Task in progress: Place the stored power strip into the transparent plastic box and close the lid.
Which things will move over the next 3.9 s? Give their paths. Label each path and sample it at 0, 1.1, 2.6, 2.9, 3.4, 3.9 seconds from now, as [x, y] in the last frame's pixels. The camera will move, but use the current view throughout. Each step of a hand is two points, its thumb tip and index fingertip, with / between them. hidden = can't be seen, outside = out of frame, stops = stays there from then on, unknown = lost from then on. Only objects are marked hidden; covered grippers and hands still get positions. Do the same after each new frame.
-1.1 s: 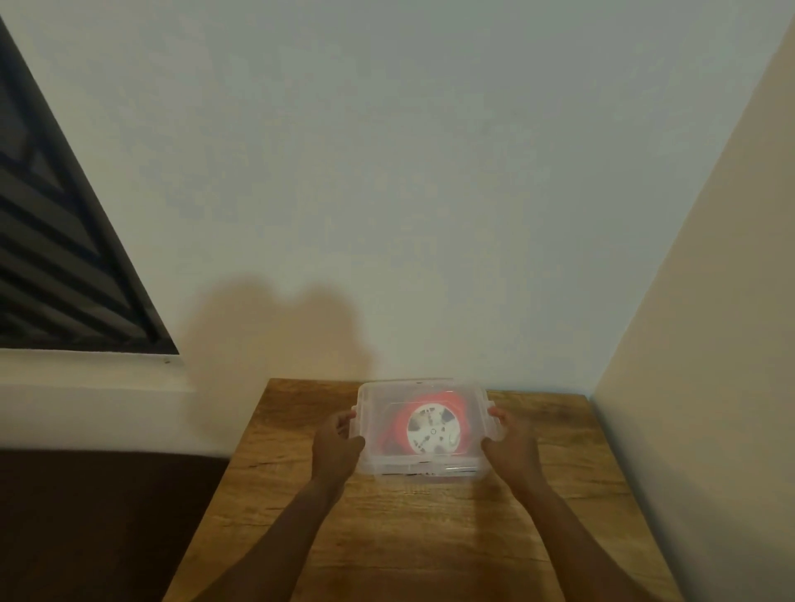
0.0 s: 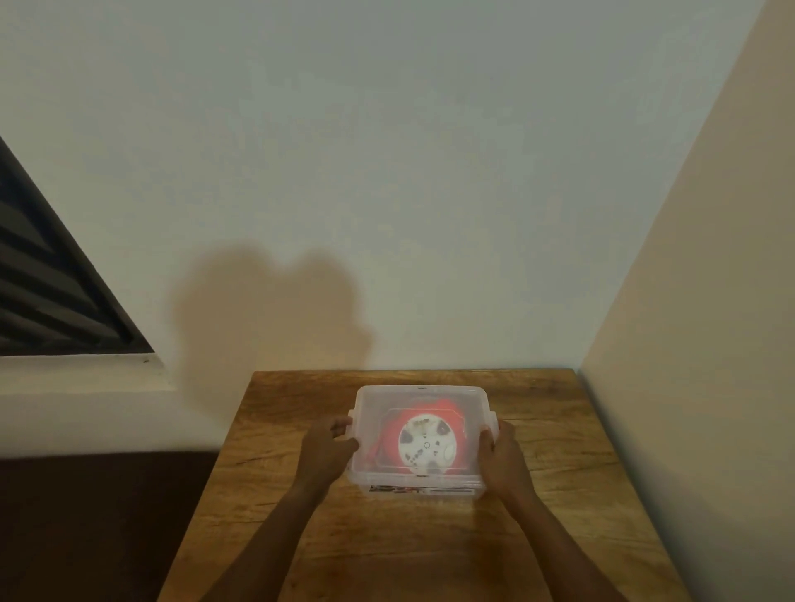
clear plastic lid: [421, 433] [423, 434] [427, 431] [490, 386] [544, 370] [545, 368]
transparent box with red latches and red power strip reel: [421, 449] [416, 437] [419, 433] [499, 387] [567, 363] [574, 361]
left hand: [357, 444]/[350, 421] [358, 409]/[361, 415] [371, 407]/[365, 402] [442, 354]/[432, 364] [484, 365]/[490, 364] [497, 366]/[498, 369]
right hand: [481, 428]/[488, 422] [481, 415]/[494, 414] [491, 412]/[492, 410] [555, 383]/[546, 386] [605, 363]/[595, 363] [584, 370]/[592, 352]

